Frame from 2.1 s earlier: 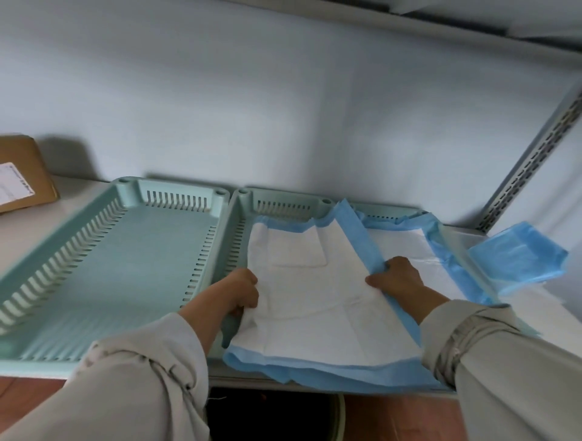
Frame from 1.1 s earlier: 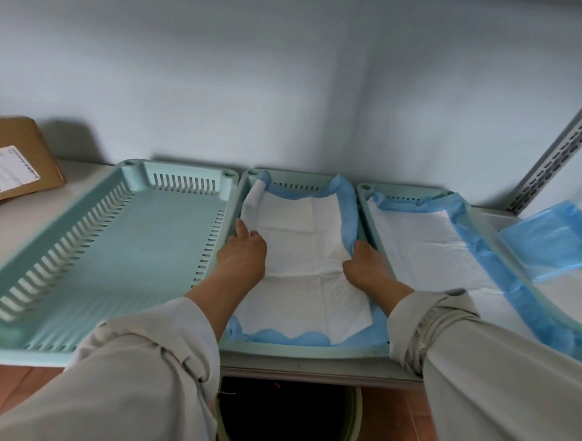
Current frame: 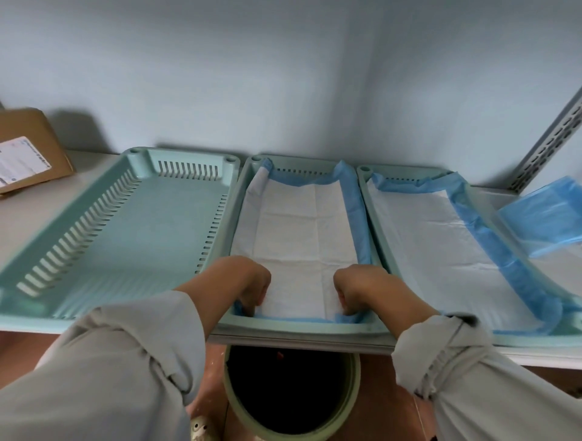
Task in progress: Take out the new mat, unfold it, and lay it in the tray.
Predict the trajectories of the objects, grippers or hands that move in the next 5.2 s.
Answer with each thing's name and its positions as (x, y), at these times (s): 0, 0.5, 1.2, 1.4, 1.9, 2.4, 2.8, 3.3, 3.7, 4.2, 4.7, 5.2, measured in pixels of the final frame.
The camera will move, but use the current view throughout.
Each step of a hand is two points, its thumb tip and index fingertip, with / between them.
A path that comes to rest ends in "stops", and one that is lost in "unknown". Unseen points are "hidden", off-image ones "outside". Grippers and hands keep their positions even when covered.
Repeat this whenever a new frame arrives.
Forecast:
white pad with blue border: (300, 247) (301, 244) (303, 252) (303, 254) (304, 265) (302, 272) (306, 268) (298, 258) (295, 250) (296, 244) stops
left hand: (253, 309)/(256, 295) (279, 251)/(281, 236) (289, 218)/(286, 201) (277, 219)/(258, 203) (283, 194)/(281, 185) (284, 195)/(272, 175) (288, 199)/(268, 181) (285, 224)/(268, 203) (275, 274)/(285, 229) (273, 305)/(284, 251) (271, 310)/(275, 286) (273, 313)/(274, 303)
right hand: (343, 314)/(345, 298) (294, 270)/(291, 246) (293, 240)/(289, 215) (283, 237)/(293, 212) (279, 209)/(279, 191) (296, 198)/(303, 181) (306, 196)/(319, 183) (315, 222)/(327, 207) (303, 260)/(308, 229) (299, 298)/(305, 248) (301, 312)/(298, 279) (317, 319)/(317, 318)

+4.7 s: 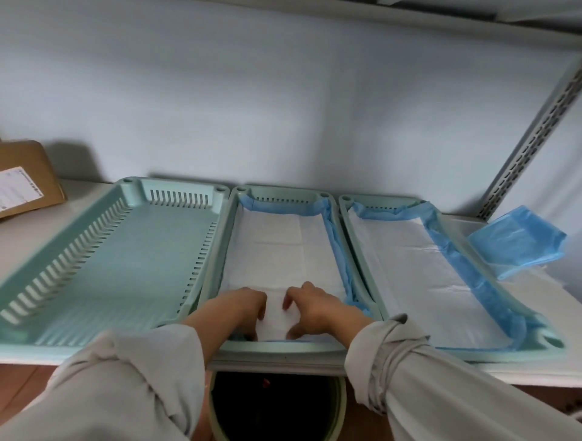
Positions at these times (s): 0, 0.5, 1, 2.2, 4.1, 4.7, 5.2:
white pad with blue border: (283, 267) (284, 267) (284, 267) (287, 241) stops
white pad with blue border: (517, 241) (517, 241) (517, 241) (517, 241) (493, 238) (482, 214) (406, 189)
left hand: (257, 335)/(262, 311) (259, 337)/(260, 328) (270, 334)/(262, 280) (336, 281)/(326, 250) (449, 281)/(434, 259) (439, 273)/(439, 262) (438, 217)/(428, 215)
right hand: (287, 336)/(283, 303) (302, 342)/(302, 342) (318, 334)/(316, 324) (361, 277)/(359, 263) (520, 238)/(536, 223) (527, 231)/(520, 213) (453, 210)/(451, 190)

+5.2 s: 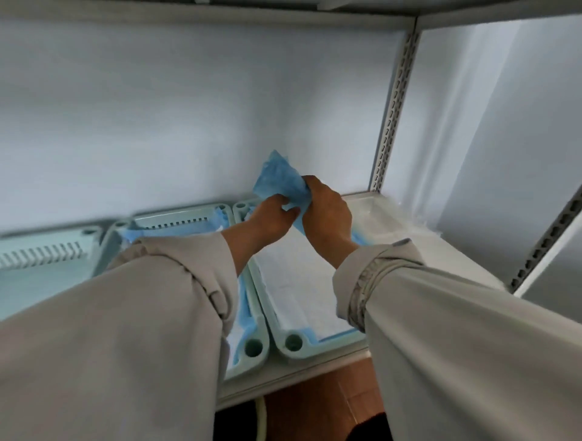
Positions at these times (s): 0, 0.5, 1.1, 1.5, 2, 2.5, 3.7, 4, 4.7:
white pad with blue border: (282, 184) (177, 229) (154, 259) (151, 269) (177, 263) (164, 262) (165, 277) (161, 291) (136, 283)
left hand: (299, 207)/(296, 207) (212, 247)/(205, 244) (163, 257)/(174, 258) (137, 256)/(151, 259) (189, 274)/(174, 260) (144, 217)/(179, 221) (179, 254)/(182, 256) (186, 279)/(166, 293) (91, 286)/(47, 231)
right hand: (308, 198)/(304, 179) (211, 252)/(221, 213) (186, 265)/(189, 247) (201, 265)/(191, 259) (221, 258)/(219, 247) (207, 257)/(197, 264) (212, 299)/(196, 294) (213, 267)/(209, 256) (243, 265)/(231, 265)

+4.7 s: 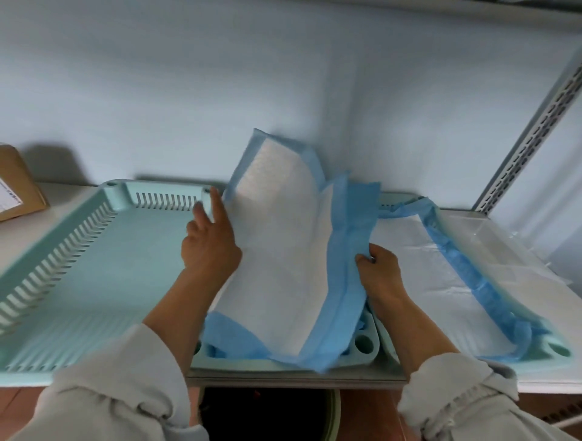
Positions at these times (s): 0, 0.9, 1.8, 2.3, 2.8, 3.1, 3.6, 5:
white pad with blue border: (289, 255) (292, 271) (321, 276) (373, 291) (344, 283) (339, 288) (341, 286) (313, 312)
left hand: (231, 243)/(211, 188) (321, 288)/(304, 272) (308, 271)/(322, 269) (363, 299)/(362, 289) (325, 282)/(326, 274) (324, 284)/(325, 277) (320, 283)/(320, 276) (281, 265)/(276, 261)
right hand: (362, 261)/(349, 257) (331, 282)/(339, 277) (409, 239)/(400, 245) (470, 321)/(501, 312) (358, 272)/(370, 267) (363, 268)/(367, 264) (375, 272)/(380, 271) (347, 206)/(344, 197)

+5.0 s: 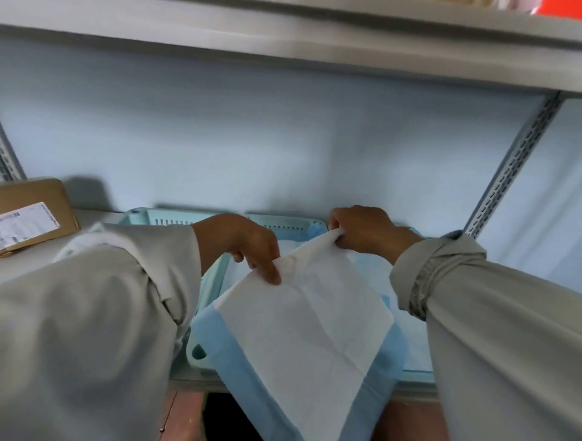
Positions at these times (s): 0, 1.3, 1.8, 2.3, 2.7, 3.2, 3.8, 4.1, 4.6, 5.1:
white pad with blue border: (305, 323) (301, 289) (319, 293) (316, 275) (290, 289) (285, 288) (286, 288) (299, 285) (299, 290) (298, 290)
left hand: (279, 281)/(275, 278) (275, 299)/(283, 282) (309, 318)/(290, 314) (283, 278)/(302, 240) (274, 282)/(266, 253) (337, 287)/(342, 296) (346, 315)/(342, 292) (304, 299)/(313, 284) (336, 329)/(335, 315) (316, 353)/(307, 341)
right hand: (335, 235)/(333, 227) (306, 299)/(319, 299) (379, 318)/(397, 320) (363, 287)/(366, 287) (321, 336)/(332, 324) (337, 318)/(340, 298) (345, 313)/(341, 306) (373, 305)/(365, 297) (378, 297)/(370, 308) (376, 315)/(375, 305)

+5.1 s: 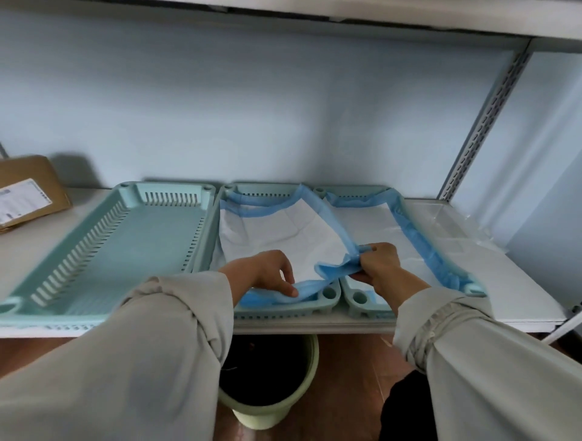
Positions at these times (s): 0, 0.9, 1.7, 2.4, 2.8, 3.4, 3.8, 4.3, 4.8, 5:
white pad with blue border: (282, 244) (274, 251) (269, 243) (285, 269) (285, 268) (284, 269) (277, 269) (289, 265) (301, 275) (311, 275)
left hand: (299, 293)/(291, 286) (277, 298)/(270, 283) (205, 262)/(220, 257) (295, 246)/(291, 241) (292, 268)/(286, 254) (293, 248)/(290, 247) (282, 237)/(281, 238) (291, 223)/(290, 220) (300, 232)/(297, 227) (322, 231)/(318, 227)
right hand: (352, 261)/(351, 253) (325, 257)/(324, 257) (329, 264)/(309, 256) (334, 251)/(337, 253) (312, 257)/(318, 248) (296, 263)/(291, 261) (310, 254)/(314, 248) (307, 251)/(314, 248) (330, 250)/(328, 255) (338, 246)/(329, 247)

